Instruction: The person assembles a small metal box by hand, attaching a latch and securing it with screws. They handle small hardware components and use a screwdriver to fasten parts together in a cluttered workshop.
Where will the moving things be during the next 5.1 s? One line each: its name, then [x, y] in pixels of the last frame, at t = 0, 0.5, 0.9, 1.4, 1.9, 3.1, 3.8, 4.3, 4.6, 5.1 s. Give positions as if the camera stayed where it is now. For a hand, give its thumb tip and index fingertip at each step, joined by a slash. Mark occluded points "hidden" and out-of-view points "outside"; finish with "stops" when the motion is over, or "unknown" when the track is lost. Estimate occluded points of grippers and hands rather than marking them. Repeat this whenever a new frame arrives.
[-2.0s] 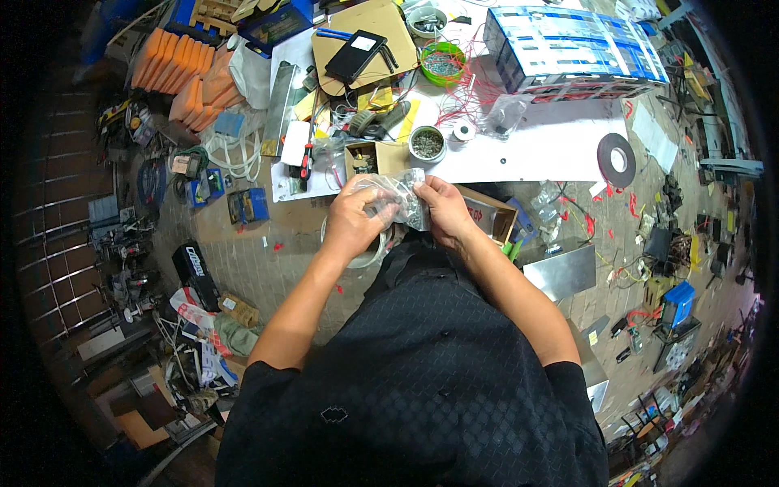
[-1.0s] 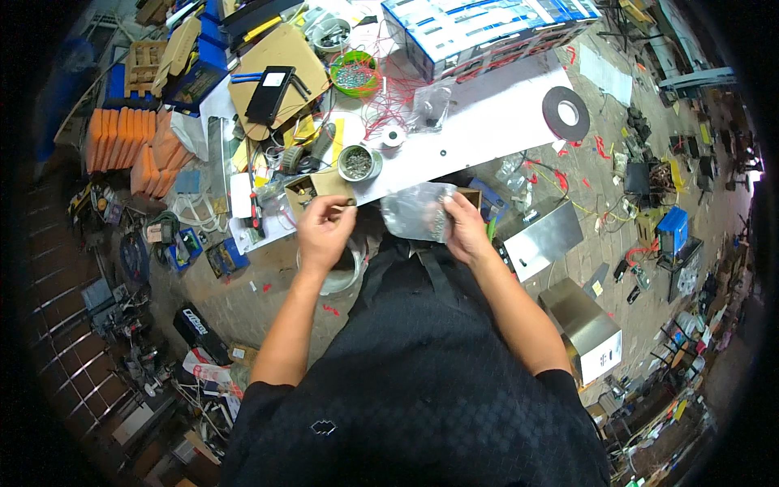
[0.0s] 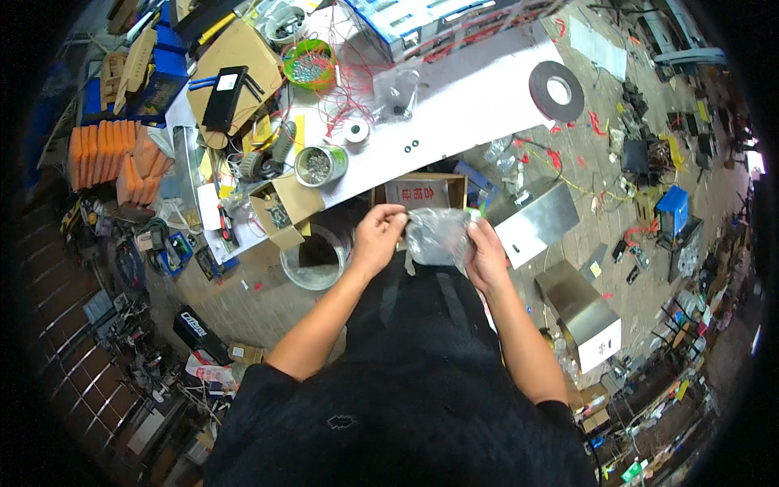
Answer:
clear plastic bag of small silver screws: [438, 236] [404, 227] [389, 235] [389, 237] [391, 238] [355, 249] [318, 268] [304, 263] [296, 256] [285, 252]
left hand: [401, 216]/[401, 210] [379, 244]/[384, 230] [369, 247]/[386, 227] [384, 239]/[386, 224] [387, 233]/[378, 226] [353, 244]/[343, 240] [310, 262]/[304, 251] [291, 255]/[287, 248] [282, 244]/[280, 238] [274, 247]/[272, 238]
right hand: [472, 223]/[463, 218] [435, 208]/[427, 205] [408, 212]/[401, 217] [404, 215]/[397, 221] [402, 222]/[395, 223] [366, 233]/[361, 234] [324, 255]/[322, 258] [309, 250]/[304, 253] [298, 242]/[298, 249] [290, 236]/[290, 239]

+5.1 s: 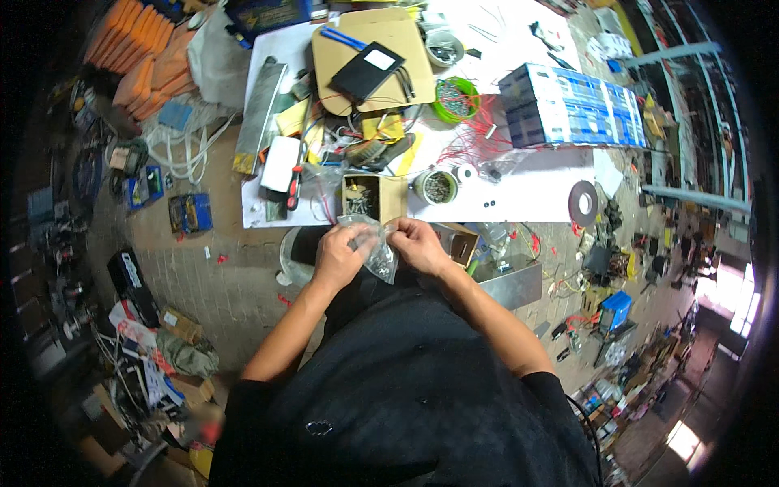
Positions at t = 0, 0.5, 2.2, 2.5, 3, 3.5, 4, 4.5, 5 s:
clear plastic bag of small silver screws: [375, 248] [375, 246] [340, 196] [343, 190] stops
small black washer: [493, 203] [493, 203] [493, 203] [493, 203] [488, 205] [475, 205] [461, 206] [446, 207] [446, 207]
small black washer: [487, 205] [487, 205] [487, 205] [487, 205] [482, 206] [469, 205] [455, 205] [440, 204] [440, 204]
left hand: [375, 240]/[371, 230] [372, 238]/[372, 225] [334, 204]/[335, 204] [342, 203]/[347, 203] [336, 221]/[339, 218] [401, 245]/[403, 246] [381, 225]/[382, 226] [379, 222]/[381, 224] [380, 232]/[384, 235]
right hand: [389, 236]/[383, 238] [383, 236]/[380, 243] [372, 202]/[377, 189] [425, 231]/[422, 227] [478, 210]/[482, 204] [443, 202]/[464, 181] [428, 196]/[456, 172] [474, 179]/[496, 177] [479, 178]/[482, 179]

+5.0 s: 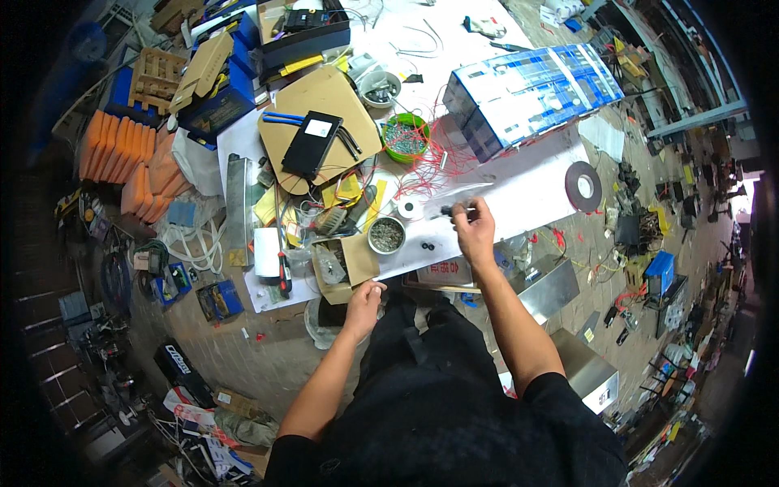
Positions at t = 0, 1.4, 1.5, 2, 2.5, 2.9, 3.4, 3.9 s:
green plastic cup of screws: [405, 138] [406, 165] [398, 162] [382, 183] [306, 183] [230, 144] [250, 125] [234, 137]
left hand: [378, 289]/[383, 290] [348, 316]/[355, 315] [348, 315]/[355, 314] [341, 325]/[348, 322] [339, 327]/[346, 326] [338, 350]/[344, 347] [358, 379]/[365, 378] [336, 303]/[332, 301]
right hand: [453, 208]/[457, 208] [427, 178]/[428, 170] [421, 177]/[421, 169] [405, 188]/[412, 182] [331, 192]/[341, 185] [248, 152]/[253, 145] [255, 134]/[260, 129] [433, 153]/[430, 149]

